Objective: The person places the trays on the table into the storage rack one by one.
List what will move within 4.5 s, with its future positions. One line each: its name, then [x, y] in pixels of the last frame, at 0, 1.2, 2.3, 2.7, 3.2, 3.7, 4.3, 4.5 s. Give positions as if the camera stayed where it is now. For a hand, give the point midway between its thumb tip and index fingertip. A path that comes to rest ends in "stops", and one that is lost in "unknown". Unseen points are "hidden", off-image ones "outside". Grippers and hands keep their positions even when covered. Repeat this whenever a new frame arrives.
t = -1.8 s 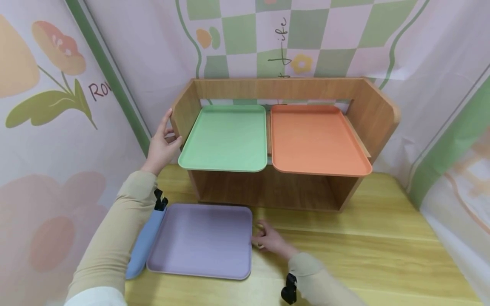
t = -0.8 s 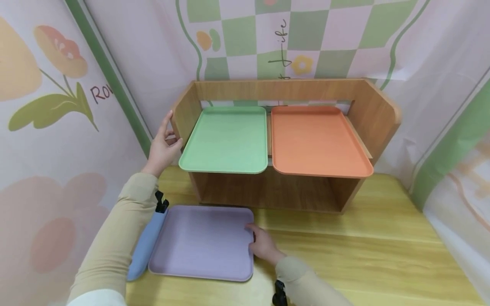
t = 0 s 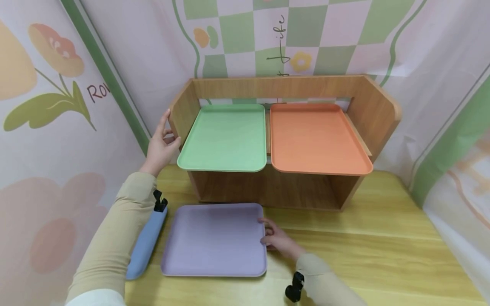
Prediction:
purple tray: [217, 240] [236, 239] [244, 235] [246, 232] [251, 227] [261, 214] [269, 204] [269, 204]
right hand: [270, 230] [291, 231] [298, 224] [299, 221] [307, 219] [313, 216] [318, 218] [316, 218]

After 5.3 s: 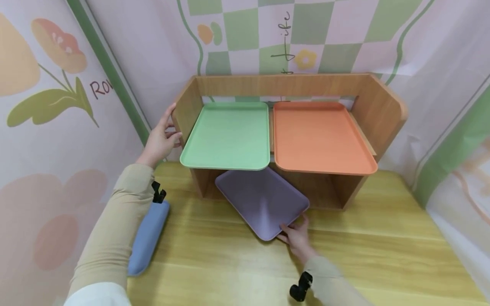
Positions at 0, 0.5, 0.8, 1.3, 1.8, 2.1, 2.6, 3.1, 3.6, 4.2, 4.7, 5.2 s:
purple tray: [262, 199] [259, 197] [259, 197] [256, 198] [249, 201] [245, 202] [237, 198] [233, 195] stops
right hand: [301, 219] [307, 213] [318, 206] [313, 208] [299, 219] [291, 223] [278, 223] [272, 220] [271, 217] [276, 219] [328, 231] [404, 176]

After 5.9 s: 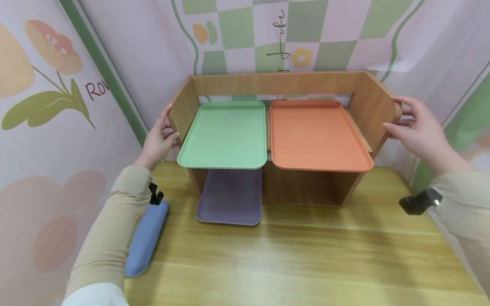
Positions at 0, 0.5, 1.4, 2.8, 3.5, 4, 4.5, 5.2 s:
blue tray: [144, 237] [144, 237] [144, 237] [144, 234] [169, 222] [169, 222] [166, 224] [171, 225]
left hand: [185, 119] [185, 119] [146, 203] [151, 236] [178, 224] [168, 228] [163, 230] [161, 227]

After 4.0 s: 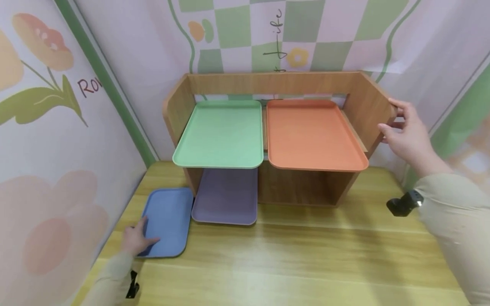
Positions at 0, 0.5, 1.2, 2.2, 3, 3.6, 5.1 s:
blue tray: [165, 222] [162, 224] [167, 224] [159, 230] [207, 229] [264, 214] [303, 210]
left hand: [163, 228] [158, 231] [155, 228] [144, 234] [191, 229] [248, 211] [290, 213]

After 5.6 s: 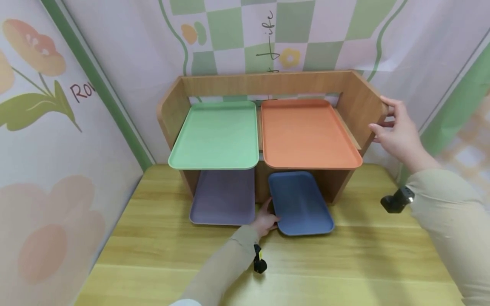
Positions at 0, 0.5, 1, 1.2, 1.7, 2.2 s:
blue tray: [299, 203] [300, 202] [299, 203] [299, 199] [301, 192] [303, 188]
left hand: [286, 207] [283, 218] [286, 223] [282, 218] [284, 210] [286, 207]

